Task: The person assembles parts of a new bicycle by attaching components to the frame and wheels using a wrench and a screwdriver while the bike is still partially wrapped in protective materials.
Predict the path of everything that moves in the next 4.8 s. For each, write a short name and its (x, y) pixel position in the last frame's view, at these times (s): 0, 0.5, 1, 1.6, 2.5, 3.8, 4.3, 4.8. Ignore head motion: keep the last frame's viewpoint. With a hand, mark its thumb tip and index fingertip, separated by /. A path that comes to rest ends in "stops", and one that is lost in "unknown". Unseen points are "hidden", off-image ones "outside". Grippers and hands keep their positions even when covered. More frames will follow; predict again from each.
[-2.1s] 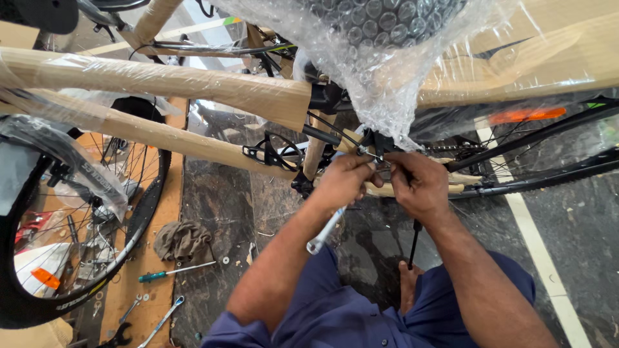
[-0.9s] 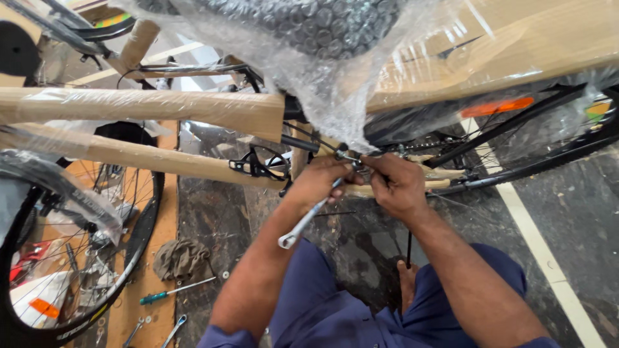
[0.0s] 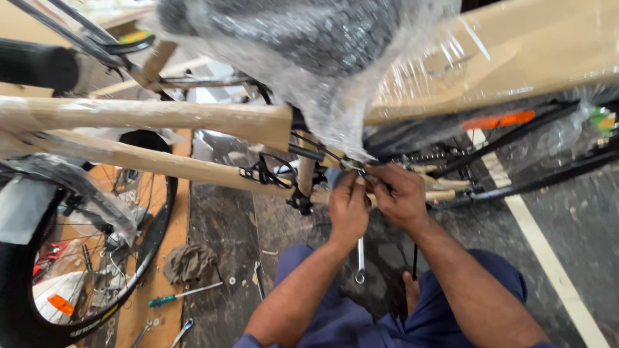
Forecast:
silver ring spanner: (361, 242) hidden hidden (374, 291) (374, 291) (374, 291) (468, 296) (613, 304)
thin steel brake cable: hidden hidden (413, 182) (430, 231) (420, 230) (429, 203) stops
left hand: (361, 178)/(369, 171) (360, 234)/(357, 231) (99, 176)/(117, 136) outside outside unknown
right hand: (376, 177)/(368, 164) (382, 181)/(378, 166) (427, 237)/(428, 218) (443, 294)/(433, 273) (430, 270)/(424, 256) unknown

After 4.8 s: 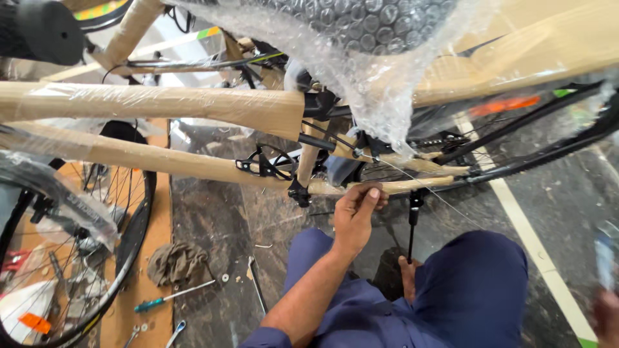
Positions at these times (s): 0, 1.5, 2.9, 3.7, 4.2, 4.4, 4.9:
silver ring spanner: (605, 276) (401, 210) (373, 231) (369, 228) (367, 226) (386, 212) (386, 207)
thin steel brake cable: (430, 191) hidden (482, 219) (481, 216) (482, 218) (485, 219) (485, 222)
left hand: (374, 190)/(381, 186) (375, 168)/(376, 153) (371, 172)/(375, 162) (385, 175)/(374, 160) (369, 174)/(375, 172) (367, 165)/(374, 162) (369, 162)/(376, 165)
right hand: (592, 305)/(594, 299) (390, 167)/(375, 153) stops

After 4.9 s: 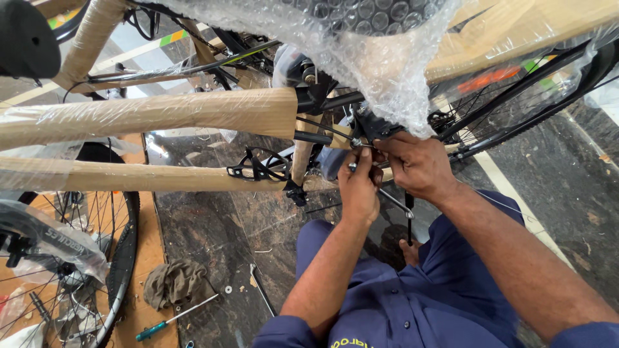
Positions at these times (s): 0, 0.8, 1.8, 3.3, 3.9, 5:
silver ring spanner: (383, 193) (391, 191) (385, 212) (363, 188) (346, 191) hidden
thin steel brake cable: (482, 195) (475, 186) (404, 244) (384, 236) (364, 241) (487, 188)
left hand: (366, 151)/(373, 153) (369, 148)/(377, 150) (385, 164)/(390, 157) (378, 181)/(380, 177) (365, 182)/(371, 186) (408, 175)/(412, 158)
right hand: (390, 151)/(377, 143) (396, 151)/(384, 144) (425, 151)/(429, 127) (413, 113)/(425, 96) (402, 123)/(410, 100) (403, 119)/(410, 98)

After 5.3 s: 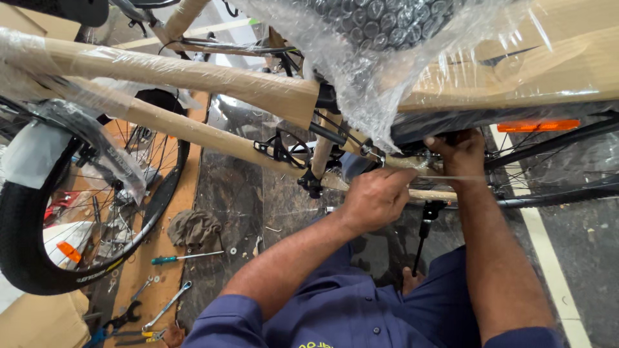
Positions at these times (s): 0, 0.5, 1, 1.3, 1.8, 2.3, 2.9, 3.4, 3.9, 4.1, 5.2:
silver ring spanner: hidden hidden hidden (374, 233) (396, 237) (392, 241) (388, 228) (390, 229) (389, 226) (391, 228) (385, 240)
thin steel brake cable: (450, 178) (476, 202) (472, 224) (471, 226) (471, 226) (461, 257) (456, 242) (456, 242) (456, 242) (435, 262) (438, 271)
left hand: (406, 185)/(415, 171) (401, 194)/(408, 178) (407, 196)/(424, 179) (374, 165)/(384, 172) (392, 171)/(398, 171) (389, 180)/(397, 177) (373, 170)/(378, 167) (369, 167)/(384, 174) (383, 178)/(391, 171) stops
right hand: (426, 141)/(439, 123) (429, 143)/(439, 130) (432, 139)/(450, 123) (433, 140)/(451, 122) (432, 141)/(451, 124) (431, 142)/(450, 121) (431, 142)/(451, 121) (432, 140)/(453, 119) (431, 140)/(451, 118) (431, 139)/(449, 121) (376, 214)/(370, 209)

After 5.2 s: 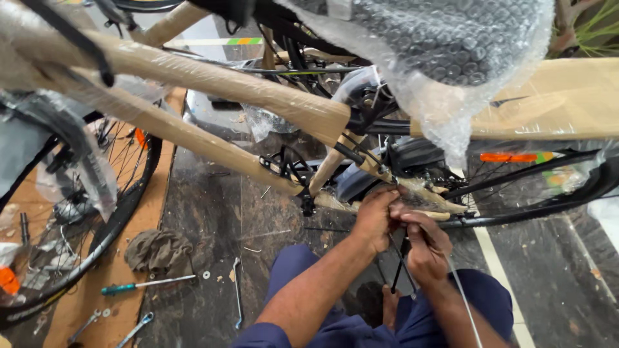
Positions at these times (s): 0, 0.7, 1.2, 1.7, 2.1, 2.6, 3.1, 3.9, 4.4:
silver ring spanner: (397, 251) (343, 299) (363, 240) (361, 236) (357, 230) (390, 237) (348, 216) (350, 220) (393, 220)
thin steel brake cable: (455, 276) (426, 205) (423, 212) stops
left hand: (394, 193)/(401, 192) (352, 236)/(349, 252) (376, 214)/(381, 215) (386, 197)/(388, 184) (383, 188)/(387, 181) (388, 191)/(386, 182) (383, 189)/(391, 190) (378, 188)/(383, 181) (394, 190)/(389, 174)
right hand: (400, 225)/(396, 221) (423, 217)/(420, 210) (422, 218)/(420, 211) (423, 216)/(420, 211) (422, 219)/(419, 213) (425, 218)/(423, 211) stops

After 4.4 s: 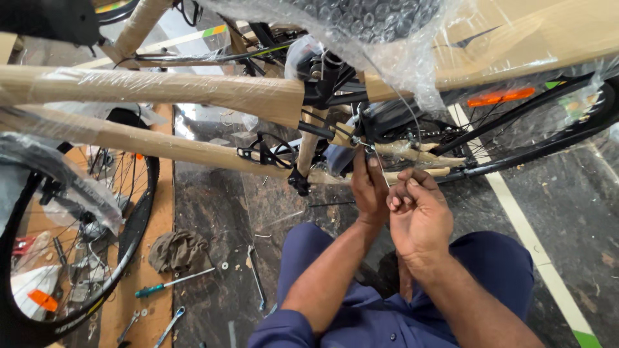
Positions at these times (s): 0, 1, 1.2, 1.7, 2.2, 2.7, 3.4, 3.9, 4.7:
silver ring spanner: (377, 189) (348, 203) (353, 208) (364, 212) (353, 206) (341, 199) (365, 210) (357, 209) (366, 237)
thin steel brake cable: (411, 178) (411, 176) (413, 178) (411, 180) (415, 180) (413, 180) (410, 181) (411, 184) (414, 195)
left hand: (373, 158)/(367, 141) (365, 154)/(370, 146) (367, 154)/(374, 156) (372, 162)/(379, 161) (381, 157)/(388, 162) (364, 152)/(369, 148) (370, 151)/(369, 145) (367, 153)/(376, 154) (367, 192)/(371, 196)
right hand: (409, 184)/(405, 176) (410, 183)/(405, 177) (413, 184)/(407, 179) (410, 184)/(404, 179) (414, 184)/(409, 179) (414, 186)/(407, 180) (412, 187)/(406, 180) (411, 186)/(406, 179) (412, 202)/(407, 195)

